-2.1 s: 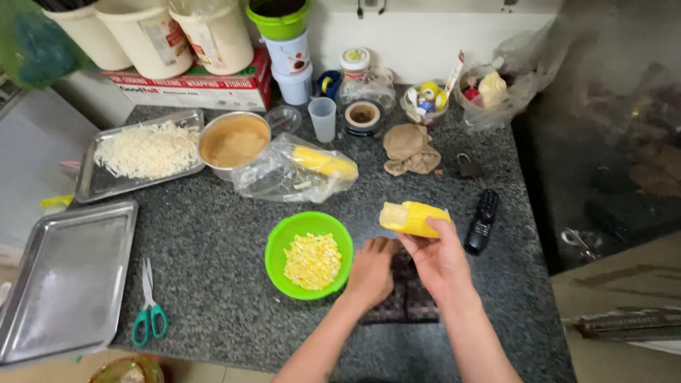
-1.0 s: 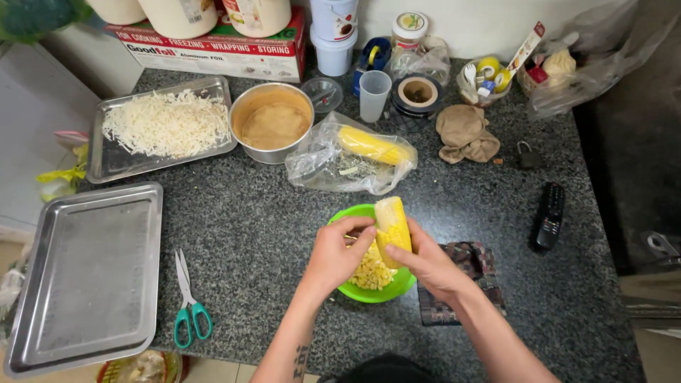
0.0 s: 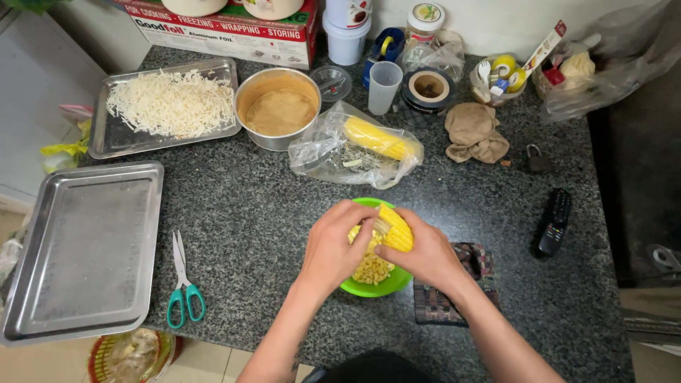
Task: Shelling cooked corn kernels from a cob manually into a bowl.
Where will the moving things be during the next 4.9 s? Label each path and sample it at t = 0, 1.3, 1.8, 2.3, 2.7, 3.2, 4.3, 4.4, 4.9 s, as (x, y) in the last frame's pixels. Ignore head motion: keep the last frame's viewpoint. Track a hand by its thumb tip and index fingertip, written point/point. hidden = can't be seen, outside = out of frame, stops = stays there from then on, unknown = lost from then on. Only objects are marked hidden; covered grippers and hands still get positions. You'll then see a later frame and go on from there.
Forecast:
left hand: (369, 222)/(378, 214) (368, 227)/(373, 223) (375, 231)/(373, 228) (369, 229)/(368, 228) (369, 227)/(367, 228) (358, 221)/(361, 220) (383, 240)/(381, 236) (380, 240)/(381, 235) (378, 248)/(381, 239)
right hand: (377, 254)/(392, 215) (384, 262)/(391, 220) (389, 255)/(389, 213) (383, 259)/(386, 215) (381, 260)/(387, 217) (382, 247)/(396, 220) (395, 218)/(388, 216) stops

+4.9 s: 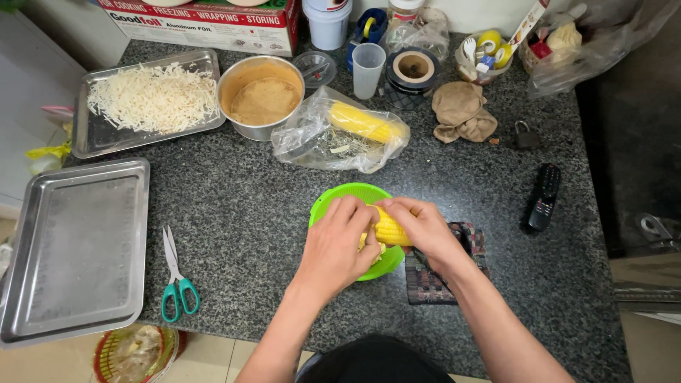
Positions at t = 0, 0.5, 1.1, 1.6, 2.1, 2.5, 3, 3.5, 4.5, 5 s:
partly shelled corn cob: (388, 226) (387, 224) (387, 225) (383, 222) (383, 222) (383, 219) (385, 225) (384, 219) (400, 202) (379, 209)
left hand: (370, 234)/(373, 225) (368, 233)/(368, 227) (377, 225)/(376, 225) (371, 221)/(375, 223) (366, 226)/(361, 225) (365, 223)/(366, 224) (373, 228)/(372, 228) (371, 224)/(368, 228) (353, 234)/(344, 238) (362, 222)/(353, 219)
right hand: (388, 202)/(379, 207) (391, 198)/(381, 210) (386, 205)/(378, 207) (386, 201)/(377, 208) (383, 201)/(376, 210) (385, 193)/(379, 208) (386, 201)/(381, 215) (391, 197)/(384, 206) (418, 189)/(404, 188) (390, 201)/(386, 191)

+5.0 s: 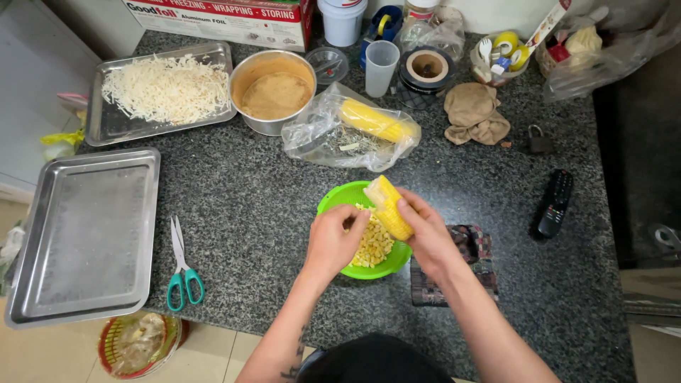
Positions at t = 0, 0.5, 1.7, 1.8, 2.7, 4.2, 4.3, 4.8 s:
partly shelled corn cob: (388, 207) (378, 212) (381, 211) (381, 212) (385, 223) (391, 224) stops
left hand: (371, 220)/(362, 217) (369, 219)/(362, 217) (367, 219)/(359, 218) (367, 219)/(358, 219) (367, 217)/(368, 217) (380, 222)/(378, 215) (378, 221)/(377, 215) (371, 222)/(372, 215)
right hand: (401, 200)/(396, 190) (385, 211)/(385, 193) (377, 218)/(384, 192) (375, 217)/(382, 192) (384, 210)/(377, 202) (393, 204)/(385, 200) (392, 206)/(382, 201) (390, 209)/(379, 204)

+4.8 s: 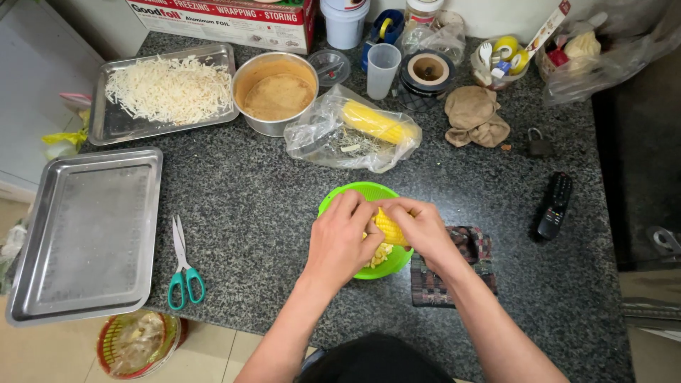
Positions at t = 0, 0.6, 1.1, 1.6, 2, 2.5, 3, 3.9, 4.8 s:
left hand: (372, 222)/(373, 214) (373, 238)/(368, 232) (366, 232)/(365, 227) (376, 222)/(378, 222) (375, 222)/(376, 222) (377, 225)/(373, 220) (381, 229)/(374, 222) (383, 231)/(379, 234) (379, 224)/(377, 218)
right hand: (390, 209)/(380, 204) (388, 208)/(380, 207) (399, 200)/(390, 195) (392, 204)/(381, 201) (396, 195)/(386, 201) (393, 196)/(387, 205) (391, 199)/(384, 206) (386, 207)/(383, 223) (397, 191)/(392, 203)

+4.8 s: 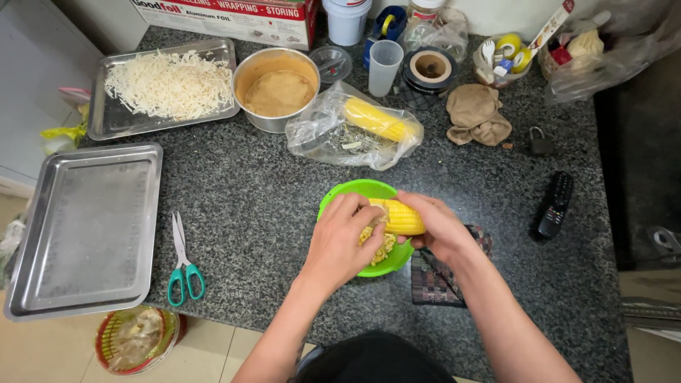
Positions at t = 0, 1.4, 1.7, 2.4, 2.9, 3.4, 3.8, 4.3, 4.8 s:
left hand: (381, 224)/(379, 217) (377, 234)/(370, 217) (375, 235)/(367, 224) (381, 224)/(371, 229) (378, 227)/(374, 213) (377, 229)/(373, 223) (377, 225)/(374, 219) (376, 218)/(373, 216) (371, 223)/(366, 218)
right hand: (398, 191)/(394, 202) (392, 196)/(388, 203) (392, 204)/(384, 207) (394, 194)/(391, 207) (398, 189)/(395, 200) (393, 196)/(391, 208) (396, 193)/(392, 207) (398, 196)/(390, 196) (391, 202)/(382, 198)

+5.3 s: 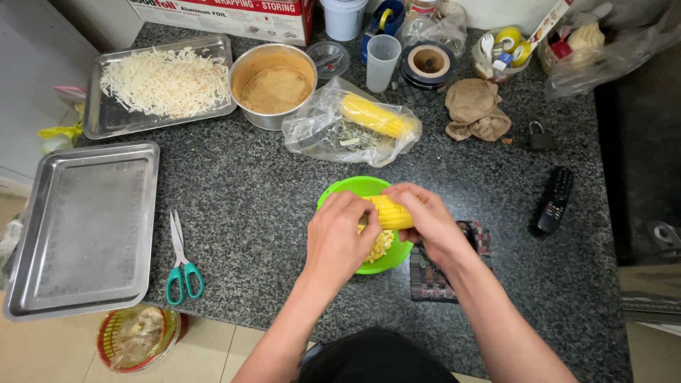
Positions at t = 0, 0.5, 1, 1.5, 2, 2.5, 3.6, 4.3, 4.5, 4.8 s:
left hand: (372, 216)/(370, 215) (366, 220)/(366, 221) (372, 214)/(372, 213) (372, 214)/(370, 210) (371, 223)/(374, 210) (372, 225)/(372, 215) (382, 222)/(374, 212) (379, 221)/(381, 205) (377, 221)/(380, 203) (381, 221)/(375, 208)
right hand: (394, 195)/(385, 192) (398, 193)/(386, 191) (397, 194)/(385, 190) (397, 197)/(385, 188) (401, 190)/(388, 185) (399, 188)/(385, 188) (402, 186)/(390, 189) (406, 178)/(394, 188) (412, 172)/(398, 190) (404, 175)/(395, 192)

